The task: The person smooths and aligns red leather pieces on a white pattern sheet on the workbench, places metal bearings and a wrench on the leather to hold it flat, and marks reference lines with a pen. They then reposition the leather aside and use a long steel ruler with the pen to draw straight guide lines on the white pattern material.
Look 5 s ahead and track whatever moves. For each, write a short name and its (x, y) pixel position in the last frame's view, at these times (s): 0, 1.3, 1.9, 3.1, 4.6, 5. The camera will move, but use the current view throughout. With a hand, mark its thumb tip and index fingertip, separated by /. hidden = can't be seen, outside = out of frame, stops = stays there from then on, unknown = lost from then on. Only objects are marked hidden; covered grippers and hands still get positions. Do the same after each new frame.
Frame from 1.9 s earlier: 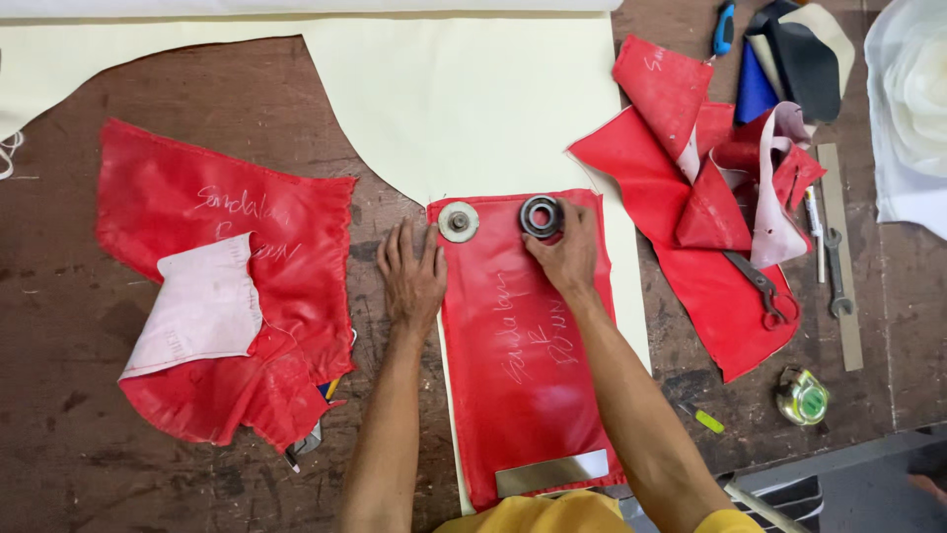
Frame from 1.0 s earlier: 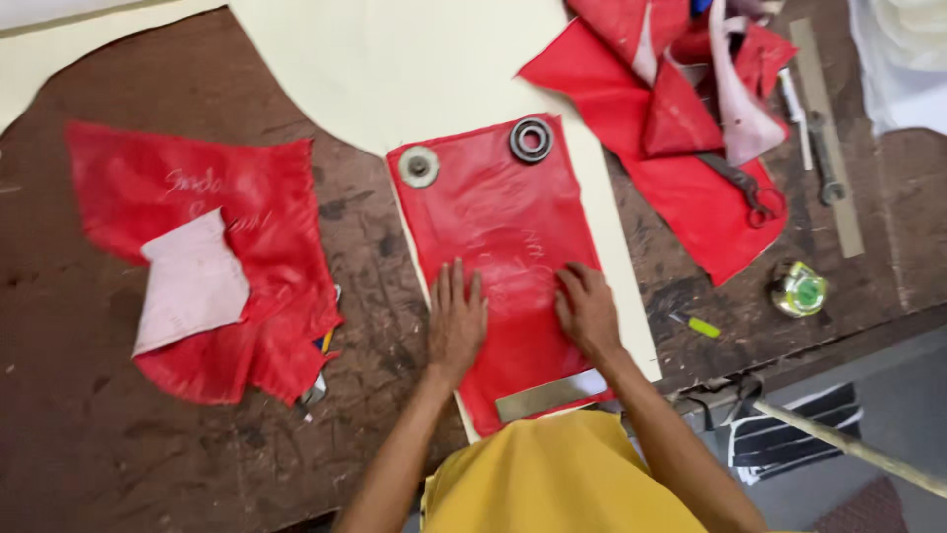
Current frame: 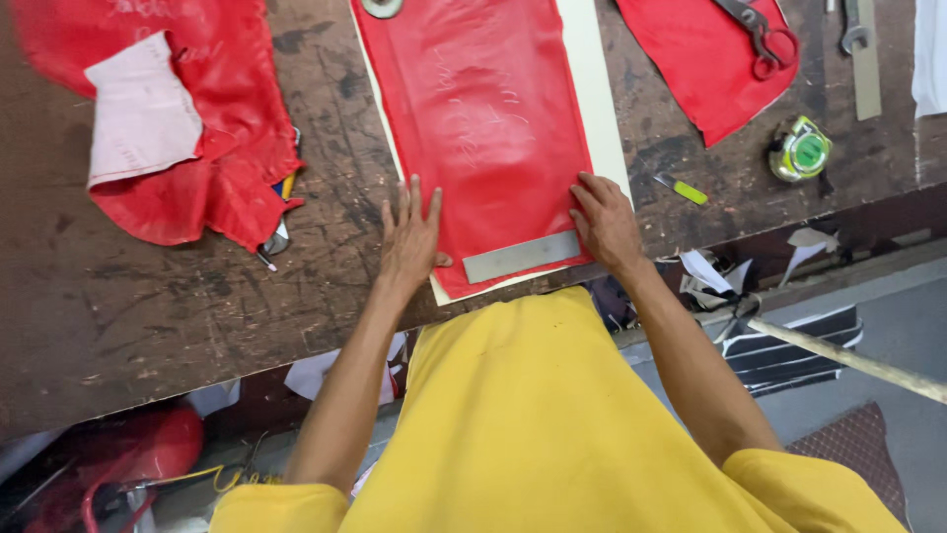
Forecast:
steel open-end wrench: (852, 15) (852, 15) (852, 15) (418, 129) (409, 144) (404, 154)
left hand: (452, 266)/(435, 187) (482, 269)/(466, 213) (489, 256)/(477, 200) (442, 269)/(421, 208) (426, 274)/(405, 223) (429, 280)/(402, 223)
right hand: (574, 214)/(576, 187) (857, 68)/(871, 45) outside (413, 146)/(413, 144) (391, 190)/(400, 149) (391, 205)/(400, 161)

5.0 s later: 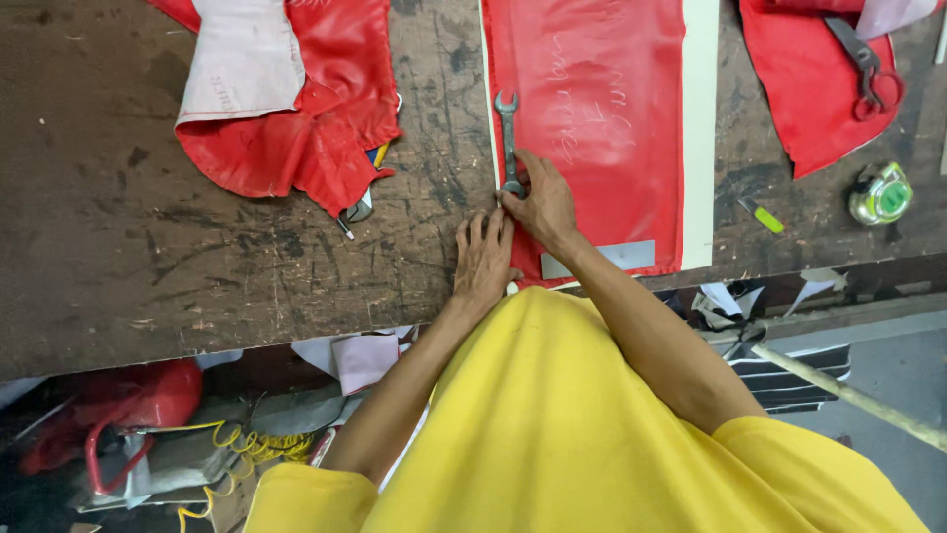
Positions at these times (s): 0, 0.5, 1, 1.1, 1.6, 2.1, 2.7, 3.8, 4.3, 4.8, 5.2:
steel open-end wrench: (509, 144) (509, 167) stops
short flat metal bar: (599, 259) (599, 259) (599, 259) (594, 260) (597, 256) (584, 204) (646, 215) (654, 207) (670, 202) stops
left hand: (520, 276)/(508, 216) (520, 278)/(506, 226) (519, 277)/(508, 229) (520, 275)/(510, 228) (541, 274)/(545, 219) (542, 275)/(546, 221) (542, 275)/(546, 220) (541, 279)/(545, 223) (550, 278)/(553, 241) (569, 290)/(572, 281) (576, 288)/(578, 277)
right hand: (501, 195)/(519, 152) (508, 214)/(523, 172) (536, 231)/(544, 201) (573, 257)/(570, 227) (616, 264)/(614, 250) (599, 211)/(609, 199) (655, 228)/(680, 210) (651, 227)/(684, 205) (681, 232)/(702, 215) (728, 262)/(741, 245) (738, 258)/(751, 242)

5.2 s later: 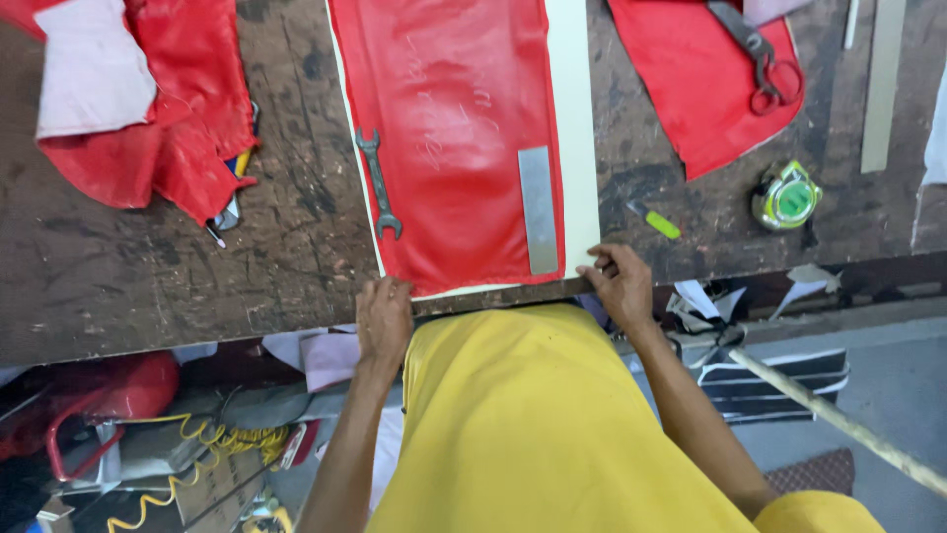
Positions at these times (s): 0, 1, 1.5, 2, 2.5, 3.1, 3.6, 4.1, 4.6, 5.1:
black pen with white tip: (216, 235) (216, 235) (216, 235) (216, 235) (216, 235) (459, 250) (652, 262) (631, 282) (627, 279) (656, 265)
left hand: (408, 300)/(410, 289) (530, 120)/(548, 19) (537, 89)/(549, 35) (456, 214)/(452, 188) (232, 228)/(213, 232) (368, 323)/(369, 317) (524, 273)/(525, 257) (570, 269)/(569, 253) (574, 267)/(571, 254) (562, 265)/(559, 250)
right hand: (581, 269)/(593, 252) (589, 264)/(601, 246) (671, 226)/(682, 210) (660, 224)/(666, 210) (589, 219)/(593, 206) (531, 278)/(530, 263) (595, 269)/(594, 267) (597, 280)/(601, 273) (597, 277)/(601, 271) (605, 268)/(611, 263)

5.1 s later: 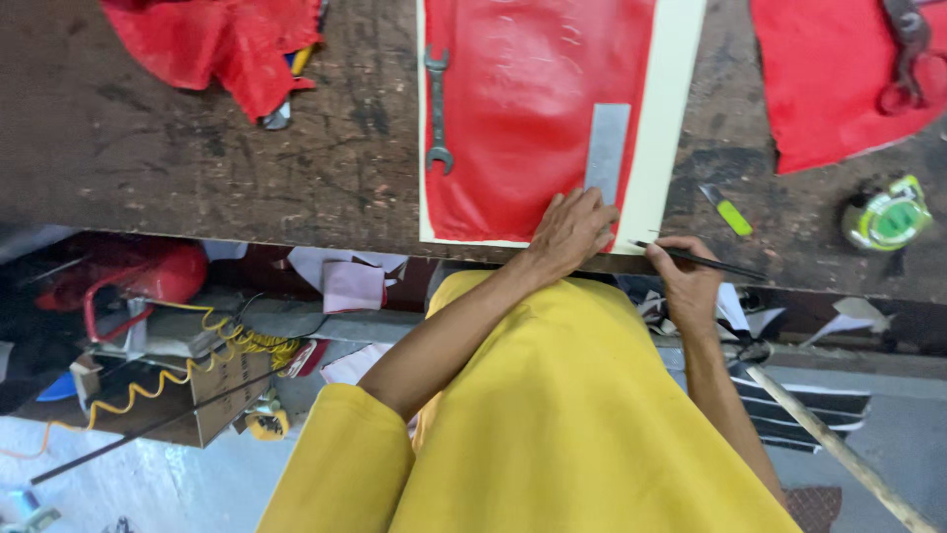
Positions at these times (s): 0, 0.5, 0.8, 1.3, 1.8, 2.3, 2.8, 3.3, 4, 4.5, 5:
black pen with white tip: (698, 261) (556, 218) (521, 217) (501, 224) (482, 226) (486, 230) (482, 221) (492, 219) (498, 183) stops
left hand: (604, 237)/(604, 220) (423, 218)/(410, 216) (417, 212)/(410, 213) (409, 218)/(390, 214) (405, 213)/(391, 208) (401, 211)/(388, 207) (402, 206)/(390, 210) (407, 218)/(389, 200) (418, 230)/(409, 203) (427, 229)/(414, 201) (430, 231)/(414, 202)
right hand: (649, 249)/(656, 245) (493, 224)/(501, 217) (453, 221)/(460, 215) (429, 229)/(435, 221) (407, 227)/(411, 218) (413, 226)/(418, 220) (404, 221)/(409, 215) (418, 226)/(422, 219) (424, 207)/(424, 199) stops

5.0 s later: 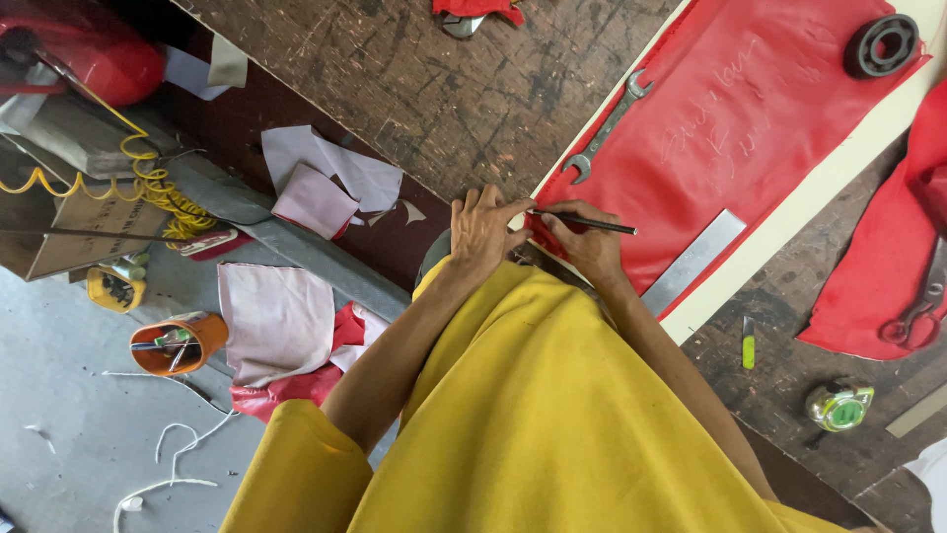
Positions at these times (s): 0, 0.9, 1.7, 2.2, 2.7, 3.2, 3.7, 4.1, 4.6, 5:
black pen with white tip: (583, 221) (576, 223) (576, 227) (577, 229) (576, 235) (583, 243) (602, 233) (588, 223) stops
left hand: (527, 236)/(533, 203) (523, 237)/(532, 202) (529, 217)/(534, 205) (531, 224)/(534, 207) (527, 225)/(532, 207) (529, 229)/(533, 208) (531, 229)/(532, 200) (529, 227)/(518, 201) (531, 217)/(516, 198) (531, 216)/(516, 199)
right hand: (548, 217)/(549, 208) (542, 224)/(544, 217) (541, 231)/(545, 224) (545, 235)/(547, 228) (543, 237)/(548, 230) (549, 247)/(554, 240) (562, 234)/(565, 228) (556, 220)/(558, 211) (556, 212)/(561, 203) (553, 212)/(555, 204)

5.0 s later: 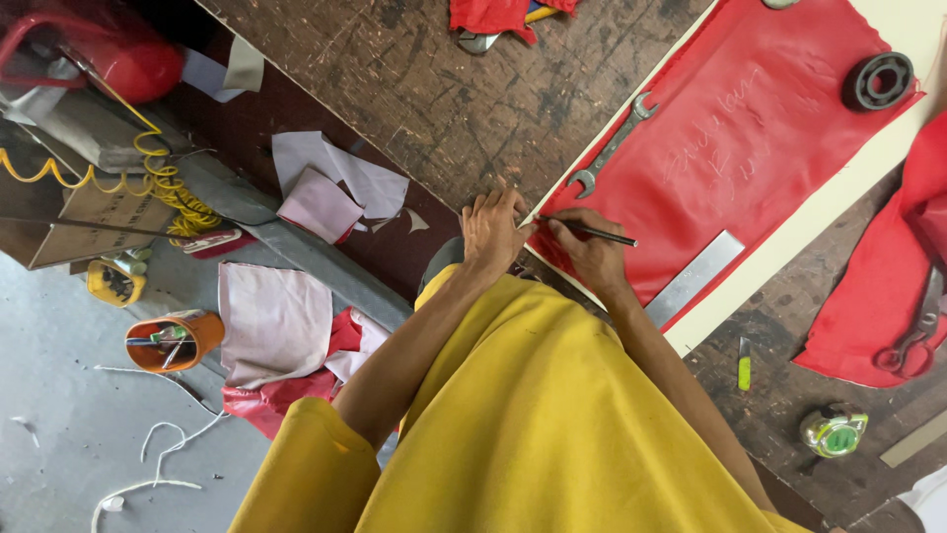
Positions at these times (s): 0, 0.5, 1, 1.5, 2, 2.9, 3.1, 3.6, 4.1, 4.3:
black pen with white tip: (586, 230) (584, 229) (647, 259) (625, 255) (629, 253) (843, 354) (890, 300) outside outside outside
left hand: (533, 227)/(519, 209) (526, 230)/(518, 207) (545, 197)/(543, 166) (667, 48)/(698, 21) (655, 45)/outside (816, 181)/(900, 132) (821, 179)/(917, 122) (846, 165)/outside (845, 161)/outside (843, 161)/outside
right hand: (554, 223)/(557, 216) (554, 221)/(557, 215) (627, 234)/(634, 224) (623, 236)/(634, 219) (629, 236)/(640, 221) (837, 319)/(844, 313) (879, 266)/(886, 259) outside outside outside

